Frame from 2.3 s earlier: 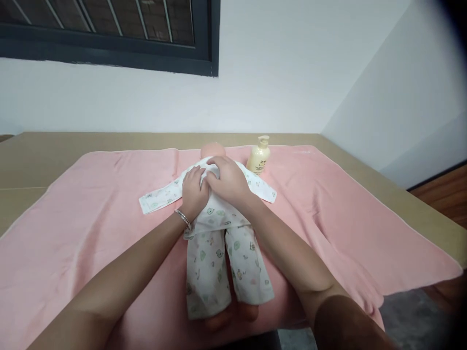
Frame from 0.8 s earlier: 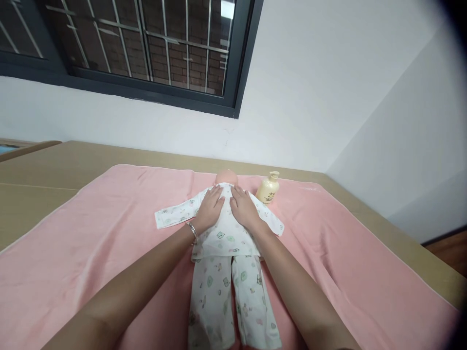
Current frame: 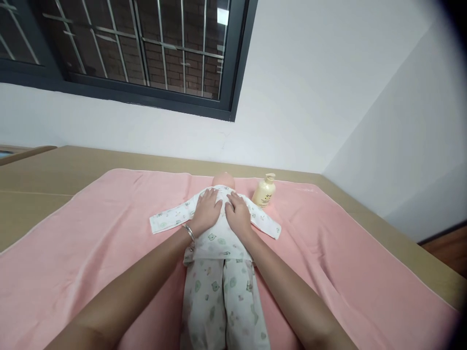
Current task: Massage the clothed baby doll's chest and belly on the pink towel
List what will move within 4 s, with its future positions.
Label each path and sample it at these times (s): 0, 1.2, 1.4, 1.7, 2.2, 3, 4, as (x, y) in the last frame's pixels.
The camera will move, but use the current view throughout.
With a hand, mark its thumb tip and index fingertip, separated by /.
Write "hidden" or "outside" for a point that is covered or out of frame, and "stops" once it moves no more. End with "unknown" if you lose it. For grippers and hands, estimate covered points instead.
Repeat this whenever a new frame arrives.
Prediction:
left hand: (219, 201)/(218, 191) (219, 212)/(219, 205) (219, 202)/(218, 195) (219, 204)/(219, 196) (214, 204)/(215, 191) (219, 206)/(218, 197) (246, 173)/(258, 179)
right hand: (227, 203)/(225, 195) (227, 205)/(224, 202) (223, 211)/(221, 214) (227, 202)/(230, 193) (222, 206)/(219, 195) (225, 205)/(222, 194) (268, 188)/(266, 173)

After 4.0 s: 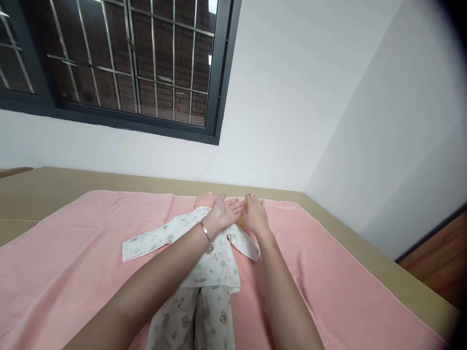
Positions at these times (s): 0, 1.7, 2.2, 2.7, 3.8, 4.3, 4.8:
right hand: (247, 209)/(245, 194) (184, 295)/(190, 219) (102, 346)/(114, 272) (193, 233)/(191, 203) (195, 233)/(195, 222) (199, 235)/(193, 222) (200, 231)/(208, 218)

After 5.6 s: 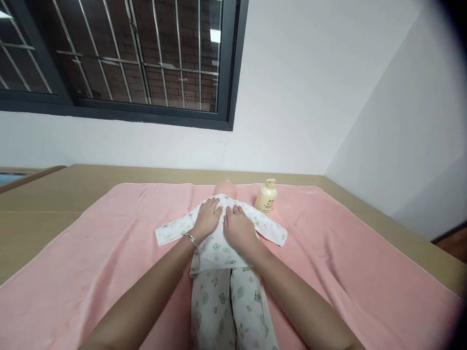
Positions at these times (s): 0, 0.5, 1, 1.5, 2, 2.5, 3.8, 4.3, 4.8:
left hand: (220, 206)/(221, 200) (223, 211)/(224, 207) (224, 209)/(225, 202) (224, 212)/(222, 202) (218, 207)/(217, 202) (221, 209)/(218, 201) (219, 210)/(221, 202) (220, 211)/(222, 204) (229, 213)/(226, 204)
right hand: (226, 216)/(228, 206) (229, 213)/(233, 204) (230, 207)/(232, 197) (230, 210)/(230, 203) (226, 223)/(226, 208) (239, 205)/(236, 202) (228, 212)/(226, 201) (227, 212)/(226, 202) (234, 219)/(232, 221)

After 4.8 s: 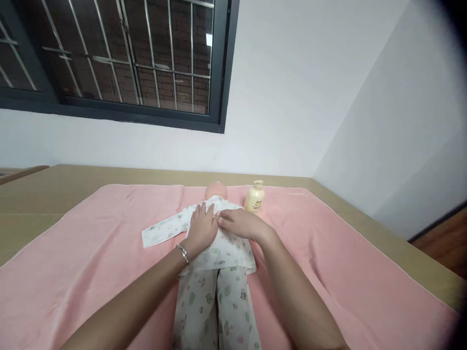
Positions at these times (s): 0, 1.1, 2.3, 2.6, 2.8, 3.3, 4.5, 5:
left hand: (217, 214)/(215, 205) (221, 187)/(236, 193) (181, 191)/(199, 178) unknown
right hand: (220, 220)/(219, 222) (244, 192)/(245, 179) (151, 311)/(186, 236) (241, 259)/(246, 202) (225, 274)/(240, 218) (203, 263)/(219, 207) (214, 218)/(218, 206) (220, 211)/(227, 203)

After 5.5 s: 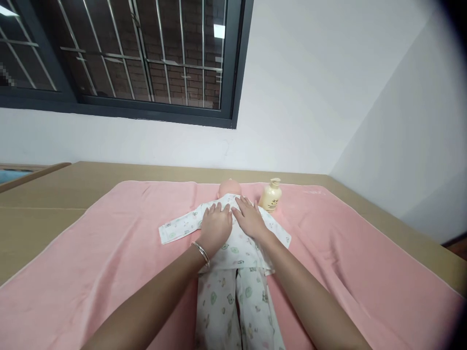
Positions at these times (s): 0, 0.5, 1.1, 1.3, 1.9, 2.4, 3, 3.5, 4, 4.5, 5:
left hand: (229, 212)/(228, 204) (225, 207)/(221, 198) (228, 212)/(225, 203) (228, 213)/(225, 205) (230, 215)/(225, 209) (225, 210)/(222, 200) (227, 212)/(224, 202) (226, 209)/(225, 201) (229, 216)/(226, 207) (228, 218)/(225, 217) (223, 210)/(221, 200)
right hand: (233, 207)/(235, 198) (231, 219)/(232, 207) (235, 208)/(240, 200) (234, 210)/(236, 199) (238, 206)/(235, 200) (232, 212)/(234, 203) (237, 208)/(239, 199) (234, 217)/(235, 214) (235, 211)/(236, 204) (236, 208)/(235, 200) (231, 214)/(231, 209)

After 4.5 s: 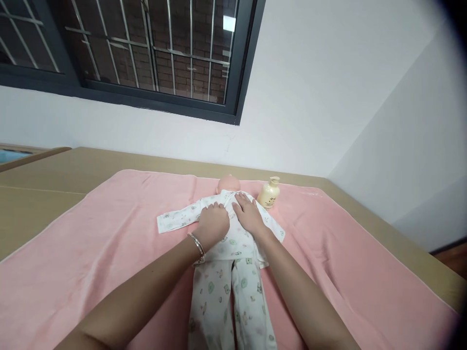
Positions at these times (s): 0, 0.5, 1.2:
left hand: (225, 212)/(222, 211) (221, 204)/(220, 195) (219, 205)/(220, 195)
right hand: (234, 203)/(234, 195) (228, 209)/(228, 204) (226, 208)/(226, 193)

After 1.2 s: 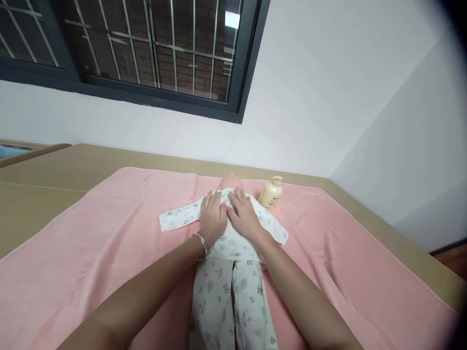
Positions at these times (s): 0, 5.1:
baby doll in white patterned pajamas: (229, 244) (195, 272)
left hand: (222, 203)/(222, 193) outside

